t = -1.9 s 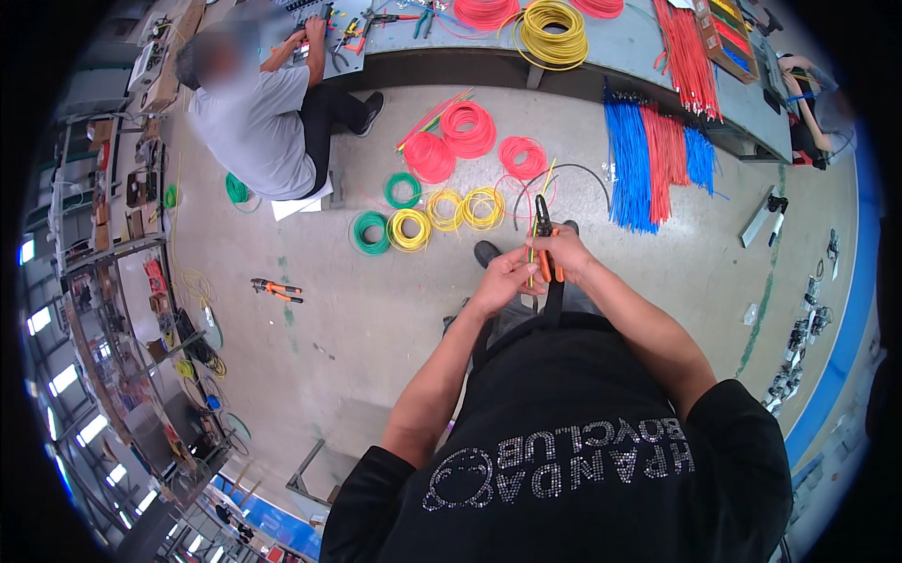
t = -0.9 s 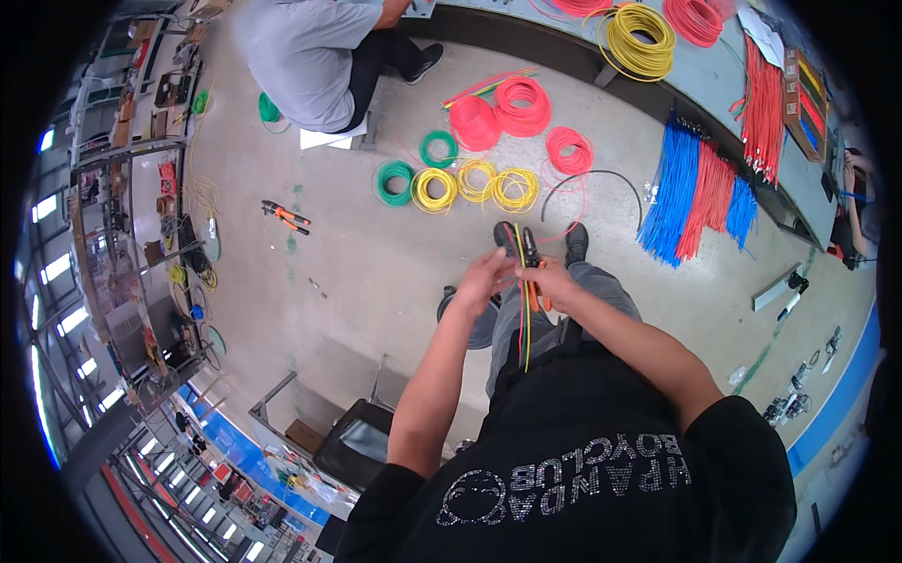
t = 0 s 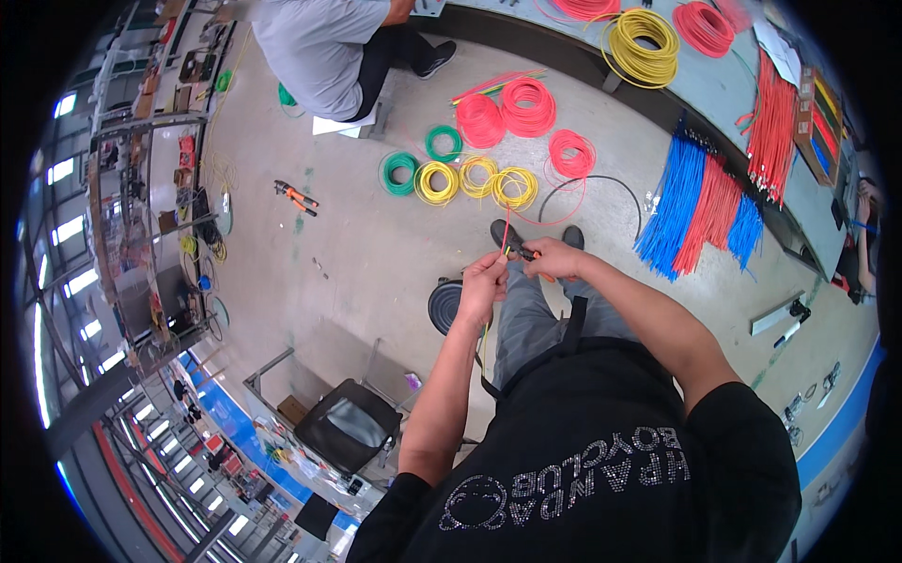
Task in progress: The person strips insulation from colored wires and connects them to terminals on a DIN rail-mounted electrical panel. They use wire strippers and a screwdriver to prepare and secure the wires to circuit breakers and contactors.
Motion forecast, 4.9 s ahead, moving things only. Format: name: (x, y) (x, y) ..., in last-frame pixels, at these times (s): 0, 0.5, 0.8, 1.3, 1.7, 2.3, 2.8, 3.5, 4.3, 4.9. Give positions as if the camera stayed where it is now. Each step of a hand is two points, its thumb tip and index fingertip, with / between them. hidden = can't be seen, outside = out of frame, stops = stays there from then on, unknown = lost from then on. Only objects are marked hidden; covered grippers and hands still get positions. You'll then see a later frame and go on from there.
orange-handled wire stripper: (526, 253) (524, 250) (525, 250) (555, 243) (452, 273) (322, 336) (285, 350) (254, 359) (273, 369) (265, 411)
yellow wire piece: (490, 305) (492, 313) (479, 316) (459, 320) (404, 307) (297, 353) (263, 371) (239, 385) (266, 438) (262, 460)
green wire piece: hidden hidden hidden hidden (416, 308) (315, 351) (266, 371) (244, 384) (270, 438) (267, 457)
red wire piece: (503, 258) (505, 266) (506, 269) (458, 291) (418, 309) hidden hidden (244, 383) (271, 438) (268, 459)
left hand: (504, 256)/(516, 257) (507, 265)/(519, 265) (508, 267)/(519, 265) (455, 264)/(467, 257) (359, 269)/(366, 256) (267, 350)/(264, 339) (252, 384)/(251, 379) (242, 395)/(243, 392) (274, 448)/(274, 445) (267, 458)/(266, 456)
right hand: (529, 271)/(521, 261) (521, 269)/(521, 263) (524, 271)/(518, 263) (542, 265)/(543, 262) (423, 303)/(425, 291) (300, 361)/(304, 351) (268, 370)/(273, 368) (241, 377)/(248, 377) (265, 386)/(268, 383) (266, 427)/(267, 423)

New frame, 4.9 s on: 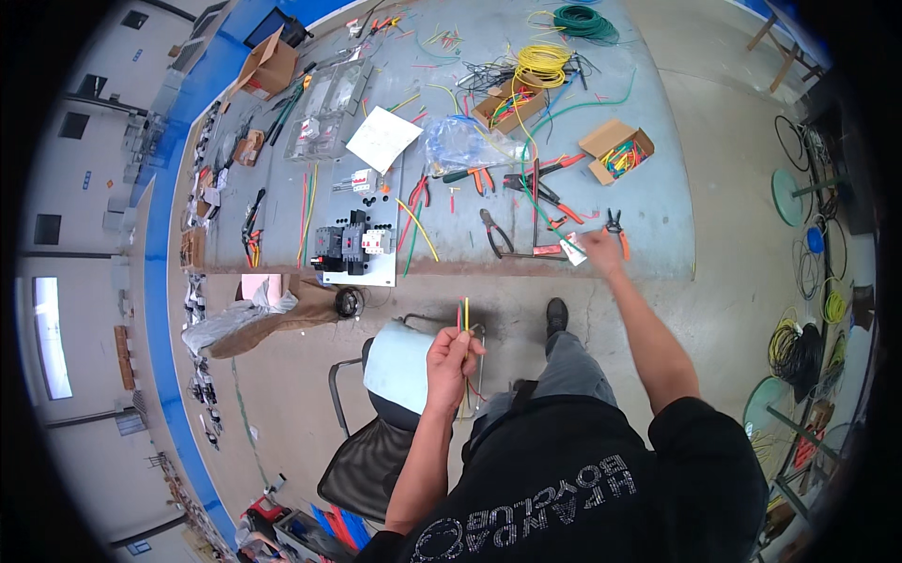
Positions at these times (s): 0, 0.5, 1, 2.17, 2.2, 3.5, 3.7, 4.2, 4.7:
yellow wire piece: (467, 338) (503, 254) (432, 182) (390, 236) (393, 239) (347, 217) stops
green wire piece: (464, 343) (457, 298) hidden hidden hidden (340, 234) (325, 249) (321, 195) (329, 179)
red wire piece: (459, 339) (473, 300) (432, 250) (404, 292) (407, 292) (405, 257) (400, 245) (391, 240) (380, 261)
left hand: (464, 333)/(471, 334) (477, 299)/(484, 303) (440, 254)/(443, 264) (407, 299)/(414, 306) (408, 301)/(416, 308) (408, 261)/(421, 264) (406, 248)/(417, 254) (395, 244)/(408, 250) (384, 270)/(391, 284)
right hand: (582, 242)/(585, 244) (530, 209)/(529, 221) (438, 237)/(443, 240) (425, 218)/(427, 225) (425, 225)/(427, 231) (434, 184)/(437, 188) (400, 227)/(406, 227) (387, 234)/(394, 233) (418, 144)/(423, 149)

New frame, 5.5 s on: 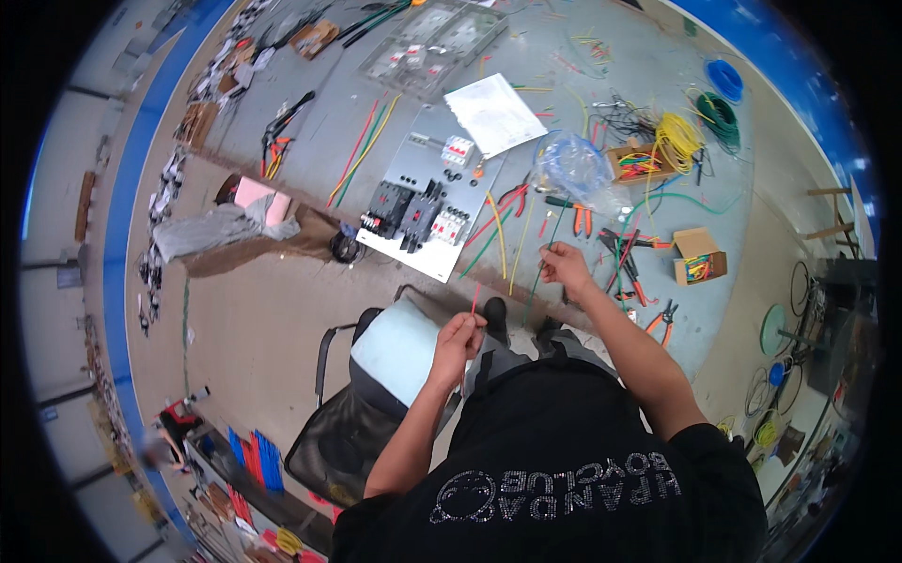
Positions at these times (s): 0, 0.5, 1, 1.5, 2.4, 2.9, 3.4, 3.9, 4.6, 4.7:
red wire piece: (472, 312) (501, 293) (547, 271) (556, 288) (567, 248) (574, 229) (571, 236) (573, 229) (569, 214) (567, 218)
left hand: (471, 317)/(485, 322) (495, 299)/(508, 306) (528, 302)/(537, 311) (535, 324)/(536, 334) (530, 319)/(539, 325) (534, 315)/(543, 325) (531, 313)/(540, 324) (531, 315)/(542, 323) (529, 306)/(542, 320) (531, 307)/(543, 321)
right hand: (542, 250)/(541, 252) (511, 266)/(507, 270) (534, 285)/(535, 283) (578, 243)/(574, 244) (548, 273)/(547, 281) (542, 290)/(540, 286) (539, 289)/(541, 305) (547, 287)/(547, 300) (546, 282)/(545, 288) (546, 283)/(544, 288)

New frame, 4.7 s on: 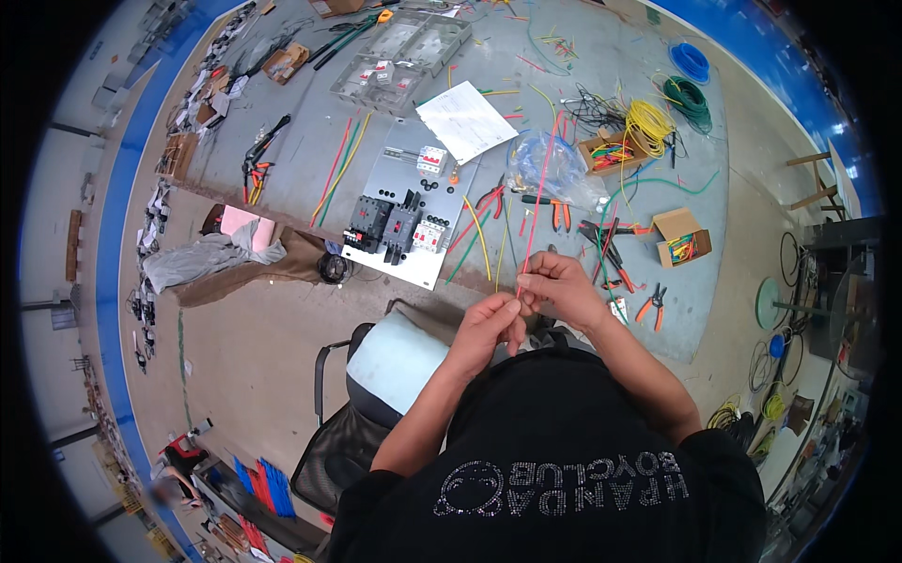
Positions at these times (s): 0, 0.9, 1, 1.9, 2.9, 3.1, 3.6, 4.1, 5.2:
red wire piece: (538, 208) (532, 224) (532, 226) (541, 229) (548, 267) (549, 266) (550, 260) (556, 263) (547, 258)
left hand: (513, 299)/(527, 312) (513, 301)/(529, 308) (511, 302)/(527, 310) (510, 310)/(526, 320) (520, 339)/(526, 353) (525, 335)/(534, 341) (529, 325)/(534, 329) (525, 330)/(529, 333) (518, 324)/(524, 331)
right hand: (525, 274)/(524, 280) (530, 268)/(528, 265) (528, 275)/(523, 269) (523, 283)/(519, 273) (581, 197)/(576, 201) (584, 198)/(577, 204) (570, 220)/(560, 230) (580, 207)/(571, 217) (550, 240)/(549, 253)

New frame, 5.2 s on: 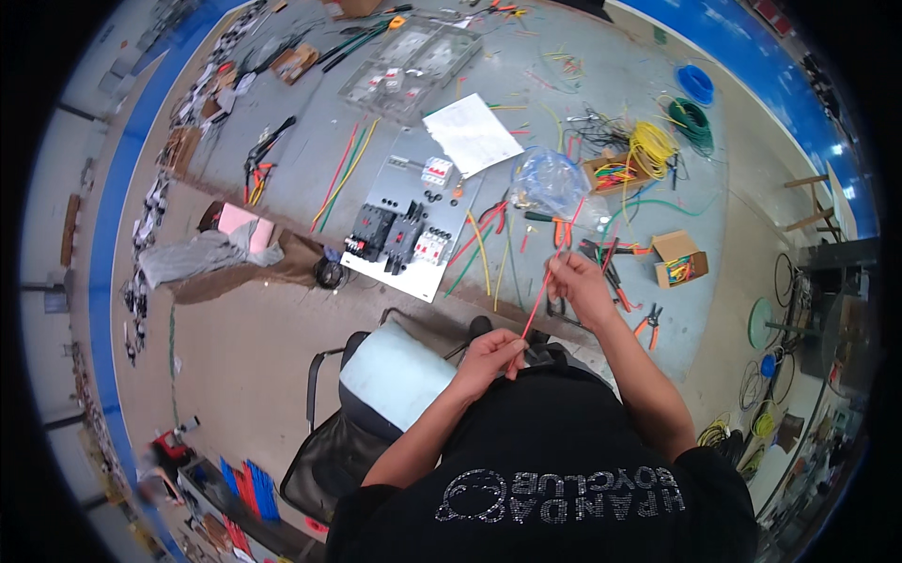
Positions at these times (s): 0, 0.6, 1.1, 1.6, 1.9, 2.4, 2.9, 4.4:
red wire piece: (548, 276) (545, 272) (539, 277) (532, 264) (527, 260) (511, 263) (482, 253) (482, 253)
left hand: (520, 341)/(525, 348) (519, 340)/(524, 347) (518, 342)/(521, 348) (516, 338)/(519, 346) (513, 337)/(516, 343) (498, 331)/(500, 339) (485, 308)/(474, 308) (539, 340)/(531, 334)
right hand: (554, 260)/(553, 272) (539, 280)/(537, 286) (533, 289)/(531, 289) (516, 318)/(515, 306) (513, 315)/(512, 301) (510, 313)/(509, 297) (599, 356)/(607, 354) (605, 338)/(612, 328)

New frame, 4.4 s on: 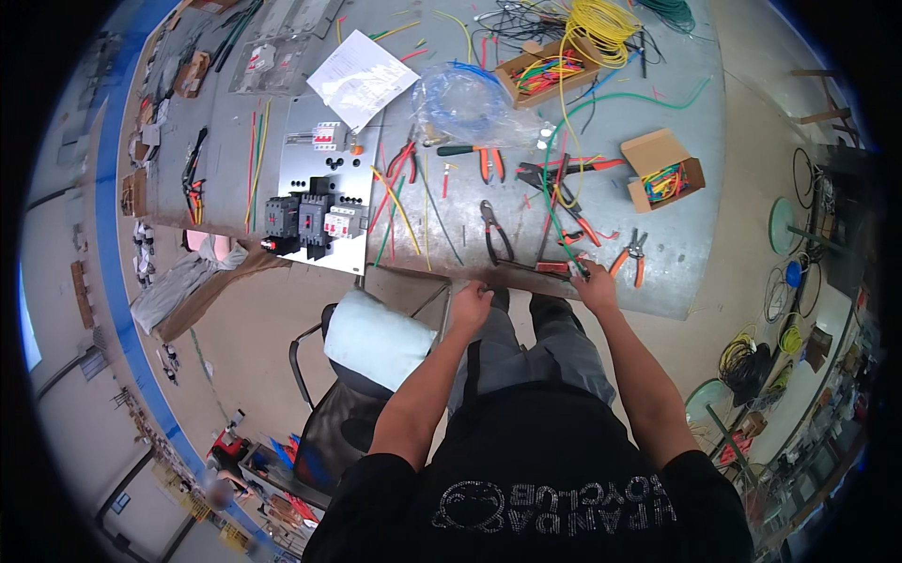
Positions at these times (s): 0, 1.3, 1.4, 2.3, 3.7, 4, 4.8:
dark-handled cutting pliers: (495, 231) (474, 236) (522, 265) (730, 376) (790, 104) (786, 79) (751, 6)
left hand: (491, 292)/(482, 285) (478, 254)/(479, 258) (523, 288)/(521, 291) (670, 300)/(660, 301) (726, 41)/(729, 50) outside outside
right hand: (575, 278)/(584, 263) (618, 334)/(615, 336) (629, 330)/(619, 327) (732, 368)/(728, 371) (788, 98)/(788, 101) (784, 75)/(785, 79) (746, 0)/(748, 5)

